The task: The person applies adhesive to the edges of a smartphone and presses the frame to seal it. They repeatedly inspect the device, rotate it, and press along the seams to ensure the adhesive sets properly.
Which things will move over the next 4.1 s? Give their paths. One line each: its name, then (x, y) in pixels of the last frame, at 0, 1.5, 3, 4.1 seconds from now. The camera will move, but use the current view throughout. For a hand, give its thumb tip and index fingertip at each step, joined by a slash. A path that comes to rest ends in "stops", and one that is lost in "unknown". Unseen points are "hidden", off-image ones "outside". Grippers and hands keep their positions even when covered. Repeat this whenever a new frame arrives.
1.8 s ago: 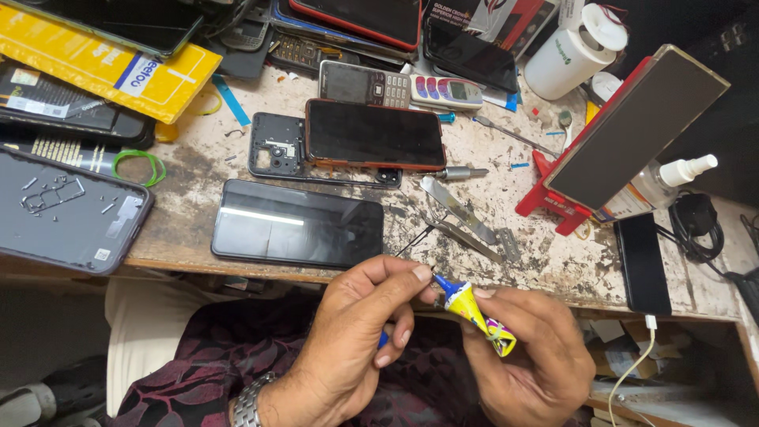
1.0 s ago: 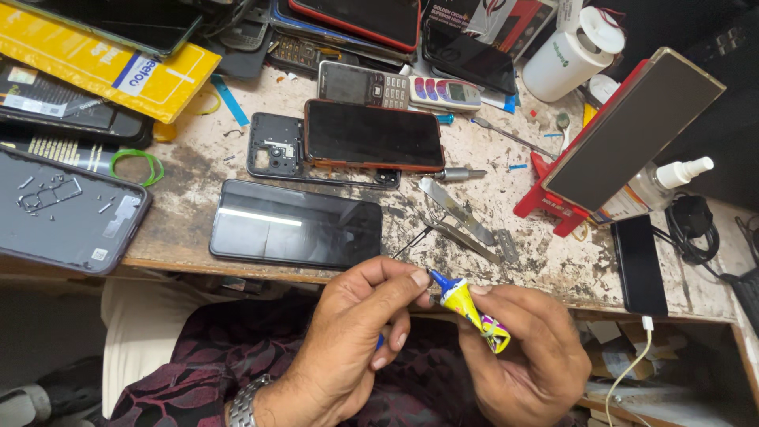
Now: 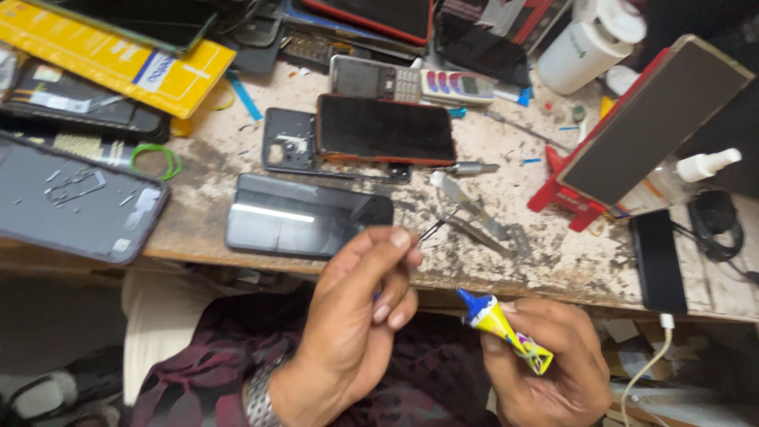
yellow glue tube with blue nozzle: (500, 325) (484, 287) (507, 226) (507, 226)
black smartphone with light blue edge: (308, 218) (308, 218) (314, 221) (398, 347)
small blue glue cap: (377, 294) (434, 251) (498, 180) (498, 180)
left hand: (397, 239)/(408, 244) (385, 216)/(397, 215) (382, 272)/(391, 209) (419, 351)/(402, 310)
right hand: (484, 325)/(510, 311) (474, 292)/(503, 277) (457, 273)/(459, 269) (458, 312)/(462, 304)

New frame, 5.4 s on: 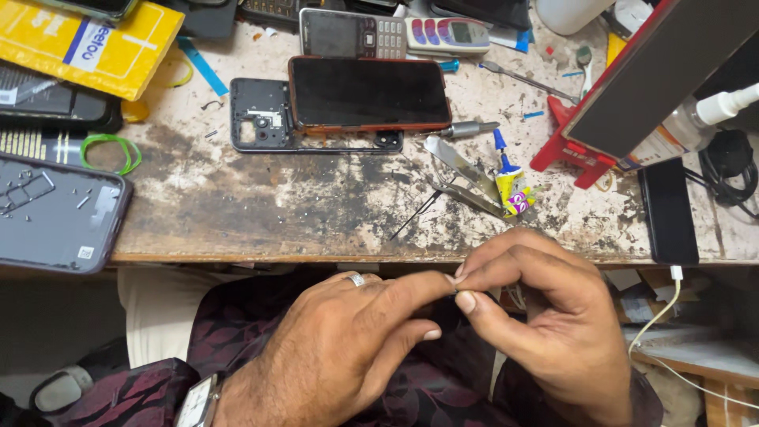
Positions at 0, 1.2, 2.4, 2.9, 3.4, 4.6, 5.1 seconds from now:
black smartphone with light blue edge: (422, 325) (415, 325) (417, 324) (410, 323) (407, 320) (403, 314) (410, 315)
left hand: (432, 336)/(441, 283) (432, 329)/(432, 282) (425, 316)/(417, 263) (421, 320)/(413, 261) (415, 319)/(410, 260) (417, 306)/(408, 250) (422, 314)/(415, 262)
right hand: (465, 303)/(470, 293) (465, 291)/(470, 274) (450, 288)/(456, 272) (469, 285)/(477, 270) (480, 275)/(480, 248) (469, 257)/(483, 242) (459, 289)/(465, 271)

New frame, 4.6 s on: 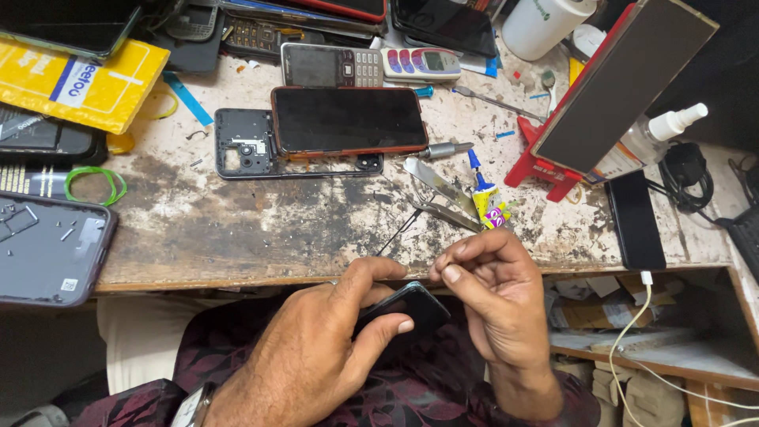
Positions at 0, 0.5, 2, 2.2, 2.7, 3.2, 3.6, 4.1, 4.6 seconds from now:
black smartphone with light blue edge: (389, 331) (397, 331) (403, 324) (404, 324) (397, 343) (401, 356) (400, 351) (387, 347) (382, 351)
left hand: (402, 323)/(392, 268) (407, 331)/(398, 280) (403, 332)/(396, 284) (405, 334)/(397, 282) (405, 331)/(394, 285) (407, 339)/(400, 295) (407, 334)/(403, 289) (410, 323)/(409, 282) (409, 318)/(405, 283)
right hand: (451, 272)/(463, 257) (442, 304)/(447, 287) (442, 304)/(437, 294) (440, 304)/(433, 295) (437, 302)/(432, 289) (443, 305)/(437, 295) (443, 306)/(435, 296) (458, 296)/(436, 281) (462, 299)/(446, 279)

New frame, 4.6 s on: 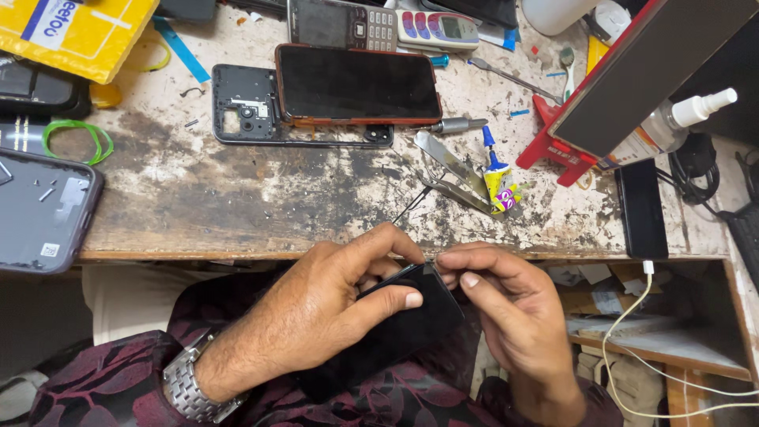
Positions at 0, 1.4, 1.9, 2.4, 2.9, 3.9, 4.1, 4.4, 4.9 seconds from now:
black smartphone with light blue edge: (385, 330) (407, 315) (420, 313) (429, 316) (413, 328) (405, 325) (403, 327) (399, 325) (405, 332)
left hand: (415, 297)/(411, 262) (416, 306)/(412, 271) (419, 323)/(399, 293) (418, 326)/(406, 305) (419, 320)/(408, 279) (412, 312)/(411, 281) (409, 315)/(408, 281) (404, 310)/(398, 280) (406, 328)/(404, 297)
right hand: (466, 281)/(451, 260) (445, 281)/(449, 269) (453, 293)/(457, 281) (450, 303)/(454, 284) (454, 292)/(458, 274) (442, 297)/(445, 279) (438, 295)/(440, 278) (428, 297)/(438, 268) (433, 290)/(455, 265)

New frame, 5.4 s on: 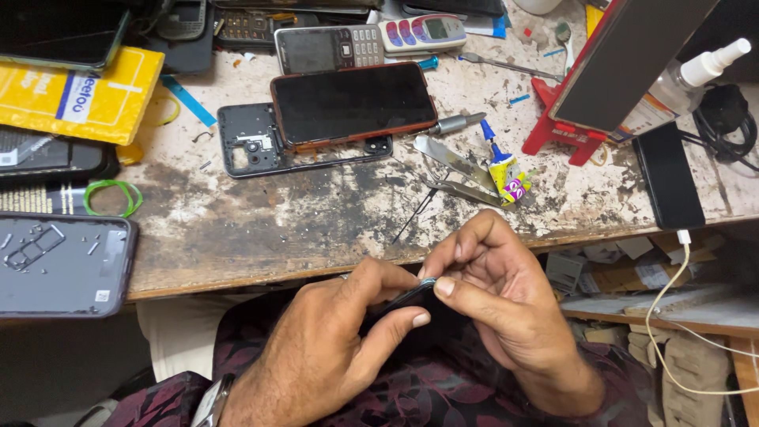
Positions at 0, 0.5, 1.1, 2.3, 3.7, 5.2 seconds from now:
black smartphone with light blue edge: (413, 327) (421, 324) (409, 313) (428, 290) (385, 167) (420, 249)
left hand: (419, 320)/(404, 286) (419, 319)/(413, 288) (403, 281)/(388, 250) (394, 261)/(424, 246) (362, 158)/(372, 154) (392, 209)/(419, 187)
right hand: (446, 282)/(465, 255) (440, 278)/(461, 251) (443, 279)/(452, 238) (442, 287)/(504, 254) (419, 161)/(455, 113) (446, 232)/(517, 171)

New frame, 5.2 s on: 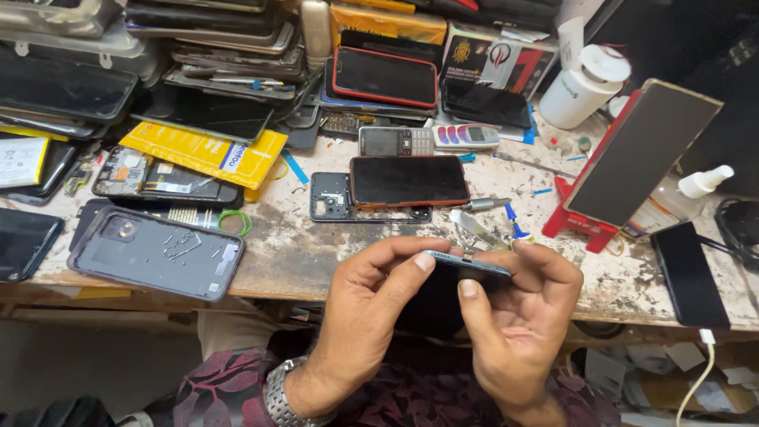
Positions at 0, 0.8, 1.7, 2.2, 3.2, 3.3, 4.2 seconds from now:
black smartphone with light blue edge: (444, 297) (429, 291) (432, 297) (408, 255) (414, 260) (414, 260) (408, 302)
left hand: (425, 261)/(448, 249) (411, 251)/(435, 231) (421, 273)/(426, 242) (370, 228)/(370, 218) (344, 226)/(375, 217) (347, 224)/(378, 217) (415, 287)/(426, 253)
right hand: (467, 288)/(524, 247) (465, 265)/(502, 217) (453, 260)/(488, 211) (440, 291)/(449, 241) (445, 294)/(447, 247) (444, 295)/(447, 246) (455, 277)/(458, 261)

